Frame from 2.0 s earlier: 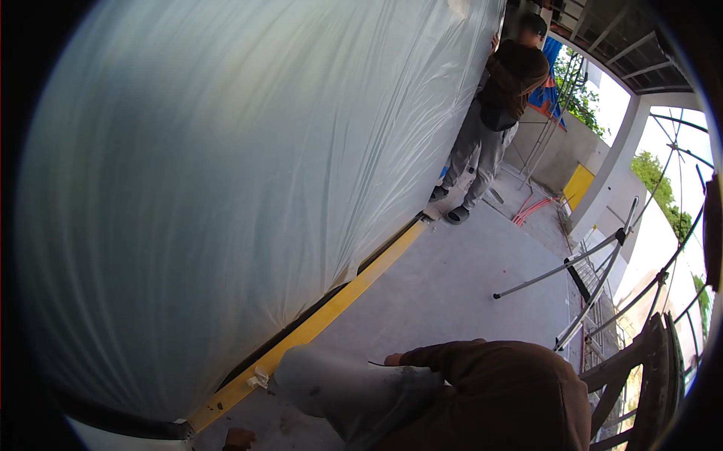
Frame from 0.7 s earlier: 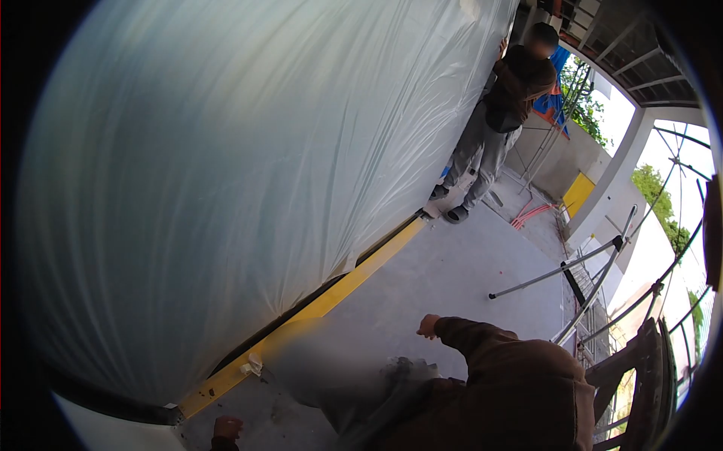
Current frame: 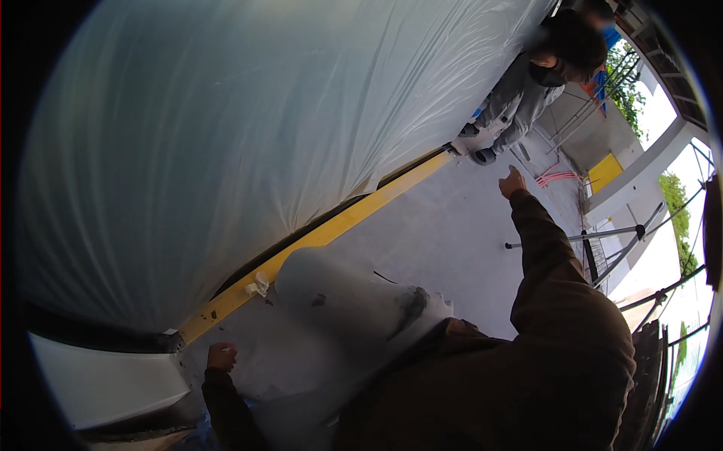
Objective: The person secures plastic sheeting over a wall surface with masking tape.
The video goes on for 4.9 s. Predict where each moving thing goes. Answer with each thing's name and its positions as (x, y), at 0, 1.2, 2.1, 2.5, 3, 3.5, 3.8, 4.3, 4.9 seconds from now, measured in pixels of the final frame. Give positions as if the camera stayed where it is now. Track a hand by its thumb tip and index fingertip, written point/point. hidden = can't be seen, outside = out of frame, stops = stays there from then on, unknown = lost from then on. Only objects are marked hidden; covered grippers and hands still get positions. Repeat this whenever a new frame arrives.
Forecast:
right hand: (501, 180)/(511, 166) (509, 156)/(515, 162) (509, 142)/(516, 147) (506, 131)/(512, 135) (505, 116)/(506, 118) (491, 102)/(494, 106) (493, 110)/(496, 113) (498, 135)/(503, 140) (495, 139)/(500, 144)

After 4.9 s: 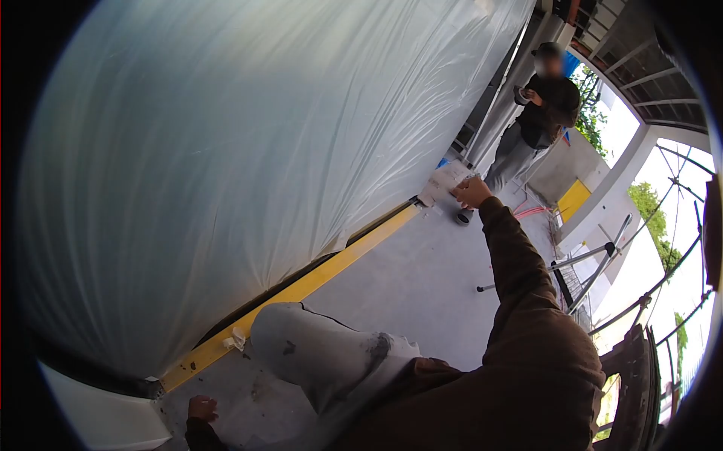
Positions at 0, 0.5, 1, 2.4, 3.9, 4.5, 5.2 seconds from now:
right hand: (452, 191)/(457, 194) (455, 188)/(462, 192) (466, 195)/(471, 199) (550, 139)/(550, 137) (631, 116)/(631, 117) (633, 120)/(635, 117) (631, 137)/(632, 141)

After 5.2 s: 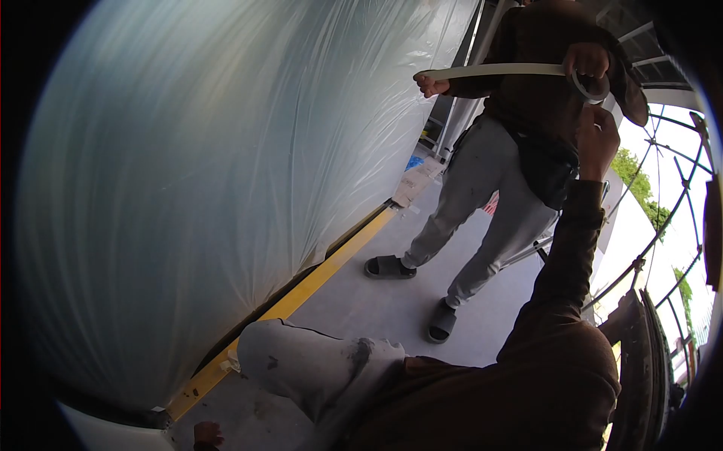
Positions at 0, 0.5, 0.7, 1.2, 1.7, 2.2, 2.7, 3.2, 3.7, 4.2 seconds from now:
strip of gray duct tape: (497, 69) (497, 69) (497, 69) (497, 69) (497, 69) (497, 69) (497, 69) (497, 69) (497, 69) (494, 191)
right hand: (588, 105)/(590, 108) (574, 105)/(575, 110) (578, 106)/(582, 111) (589, 113)/(592, 118) (597, 127)/(597, 133) (599, 119)/(599, 126) (574, 103)/(575, 107) (564, 93)/(567, 98) (570, 83)/(577, 92) (550, 100)/(543, 94)

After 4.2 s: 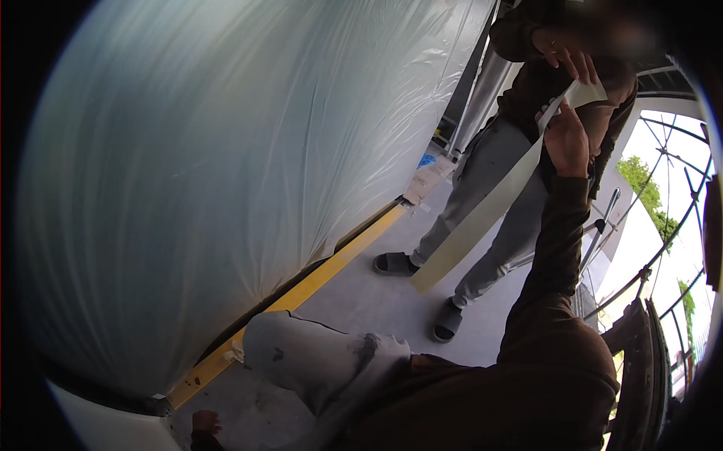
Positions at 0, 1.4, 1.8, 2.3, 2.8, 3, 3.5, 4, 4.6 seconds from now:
strip of gray duct tape: (506, 192) (307, 391) (305, 392) (299, 392) (245, 378) (222, 378) (124, 349) (125, 391) (171, 361)
left hand: (216, 414)/(216, 416) (259, 349)/(279, 326) (249, 358)/(273, 348) (250, 372)/(274, 370) (158, 328)/(167, 336) (66, 360)/(68, 353) unknown
right hand: (565, 103)/(558, 97) (264, 415)/(304, 432) (266, 412)/(305, 431) (267, 404)/(310, 429) (293, 419)/(311, 431) (269, 400)/(291, 410) (315, 378)/(276, 381) (325, 301)/(319, 300) (286, 247)/(285, 243)

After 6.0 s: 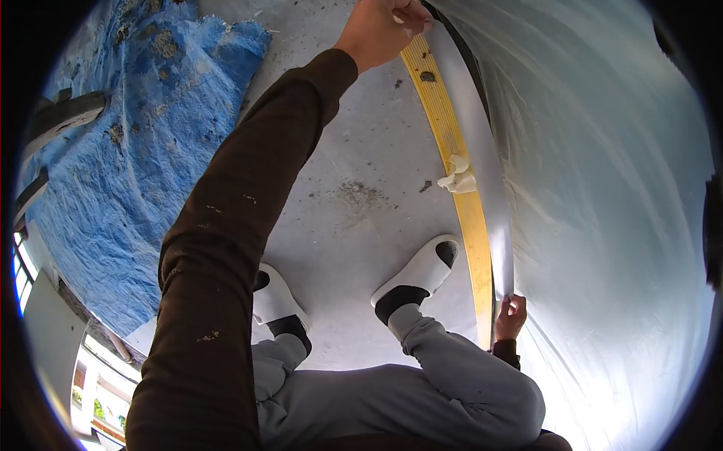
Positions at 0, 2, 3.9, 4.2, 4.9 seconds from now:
strip of gray duct tape: (483, 152) (491, 131) hidden hidden (486, 118)
left hand: (424, 20)/(421, 19) (436, 2)/(439, 2) unknown
right hand: (506, 298)/(508, 298) (499, 276)/(502, 281) unknown

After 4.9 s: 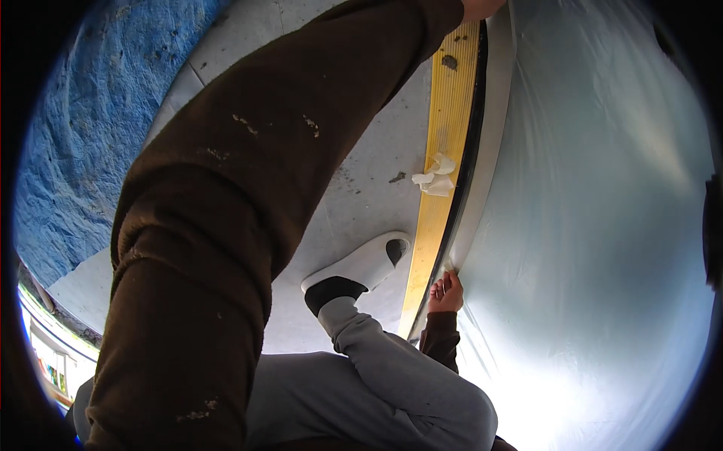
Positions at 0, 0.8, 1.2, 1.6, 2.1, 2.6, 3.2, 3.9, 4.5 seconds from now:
strip of gray duct tape: (491, 130) (478, 137) (493, 137) (494, 137) (463, 140) (453, 145) (475, 138) (493, 135) (479, 139)
right hand: (453, 271)/(450, 272) (450, 272)/(447, 272) (451, 272)/(448, 271) (451, 272)/(449, 272) (450, 272)/(449, 273) (450, 277)/(449, 283) stops

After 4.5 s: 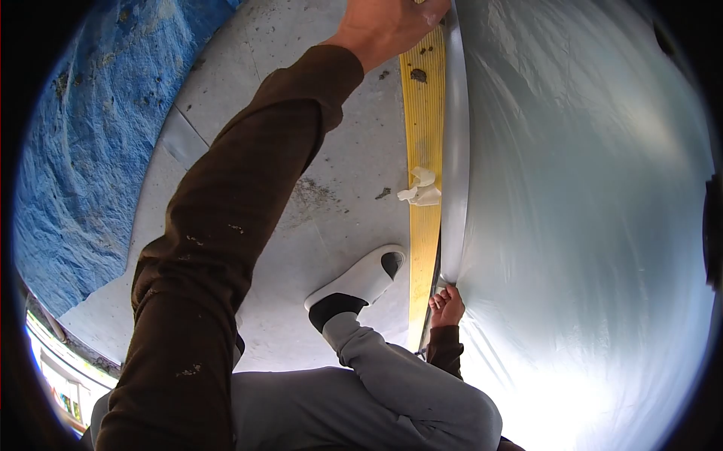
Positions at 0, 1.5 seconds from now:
strip of gray duct tape: (456, 147) (440, 150)
right hand: (449, 286)/(449, 292) (431, 294)/(430, 300)

